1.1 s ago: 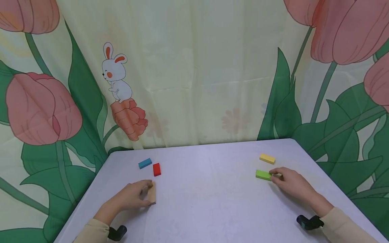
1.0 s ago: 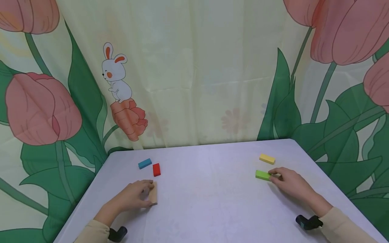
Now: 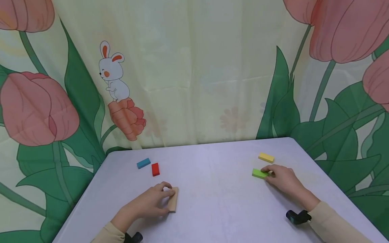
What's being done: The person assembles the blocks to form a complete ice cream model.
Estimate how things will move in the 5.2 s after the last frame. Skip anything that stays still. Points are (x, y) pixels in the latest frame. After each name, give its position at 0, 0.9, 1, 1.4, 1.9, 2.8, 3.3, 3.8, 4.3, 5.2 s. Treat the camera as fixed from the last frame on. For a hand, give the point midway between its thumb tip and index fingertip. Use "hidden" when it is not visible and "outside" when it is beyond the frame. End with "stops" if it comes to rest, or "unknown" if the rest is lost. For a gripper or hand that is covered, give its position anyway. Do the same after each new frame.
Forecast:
plain wooden block: (173, 199) (195, 199) (198, 200) (204, 200) (210, 199) (220, 199) stops
green block: (260, 174) (249, 173) (247, 173) (242, 172) (237, 172) (227, 174) (221, 175) (217, 177) stops
left hand: (175, 204) (196, 203) (199, 203) (206, 203) (212, 202) (220, 202) (220, 203) (220, 198) (206, 177) (209, 178)
right hand: (267, 176) (254, 175) (253, 174) (248, 174) (242, 174) (232, 175) (226, 176) (223, 178) (222, 178) (225, 176)

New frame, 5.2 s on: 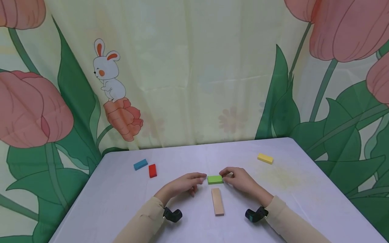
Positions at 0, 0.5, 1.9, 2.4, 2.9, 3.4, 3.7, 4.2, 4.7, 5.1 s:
left hand: (207, 180) (208, 181) (208, 184) (208, 185) (208, 185) (215, 188) (222, 201) (221, 207) stops

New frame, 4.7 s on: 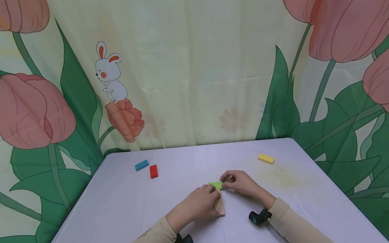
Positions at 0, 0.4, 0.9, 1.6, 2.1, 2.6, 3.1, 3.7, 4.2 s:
yellow block: (266, 159) (266, 159) (266, 159) (266, 159) (266, 159) (266, 158) (263, 159) (260, 160) (257, 161)
right hand: (224, 184) (230, 175) (241, 166) (259, 158) (271, 157) (274, 160) (272, 160) (269, 160) (265, 161)

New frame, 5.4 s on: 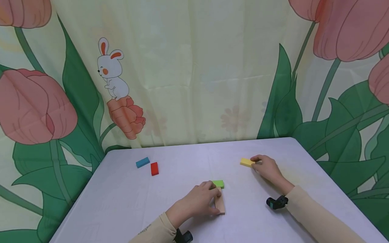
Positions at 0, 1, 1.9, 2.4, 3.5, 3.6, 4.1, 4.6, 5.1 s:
yellow block: (247, 163) (239, 164) (229, 166) (225, 167) (217, 170) (216, 170) (215, 171) stops
left hand: (222, 207) (222, 206) (222, 206) (222, 206) (223, 206) (223, 206) (223, 205) (223, 205) (213, 173)
right hand: (255, 163) (246, 165) (237, 167) (232, 167) (224, 170) (223, 170) (221, 171) (220, 171) (224, 168)

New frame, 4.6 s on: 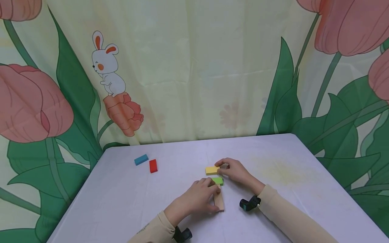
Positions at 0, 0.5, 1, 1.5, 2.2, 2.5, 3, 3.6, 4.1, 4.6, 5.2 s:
left hand: (222, 203) (212, 171) (206, 167) (208, 170) (208, 173) (208, 173) (203, 175) (179, 166) (162, 165) (152, 167) (152, 168)
right hand: (219, 169) (223, 165) (223, 166) (222, 169) (223, 172) (221, 172) (219, 177) (219, 185) stops

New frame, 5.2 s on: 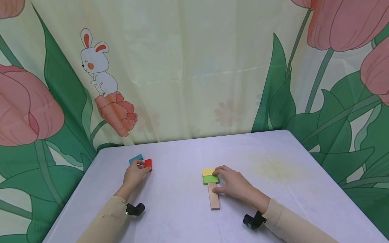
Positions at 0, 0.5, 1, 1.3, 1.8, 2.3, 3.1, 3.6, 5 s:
red block: (148, 165) (151, 164) (154, 164) (157, 165) (160, 164) (164, 163) (173, 162) (178, 161) (193, 160)
left hand: (147, 168) (149, 166) (152, 165) (153, 166) (157, 166) (162, 164) (171, 163) (176, 162) (191, 161)

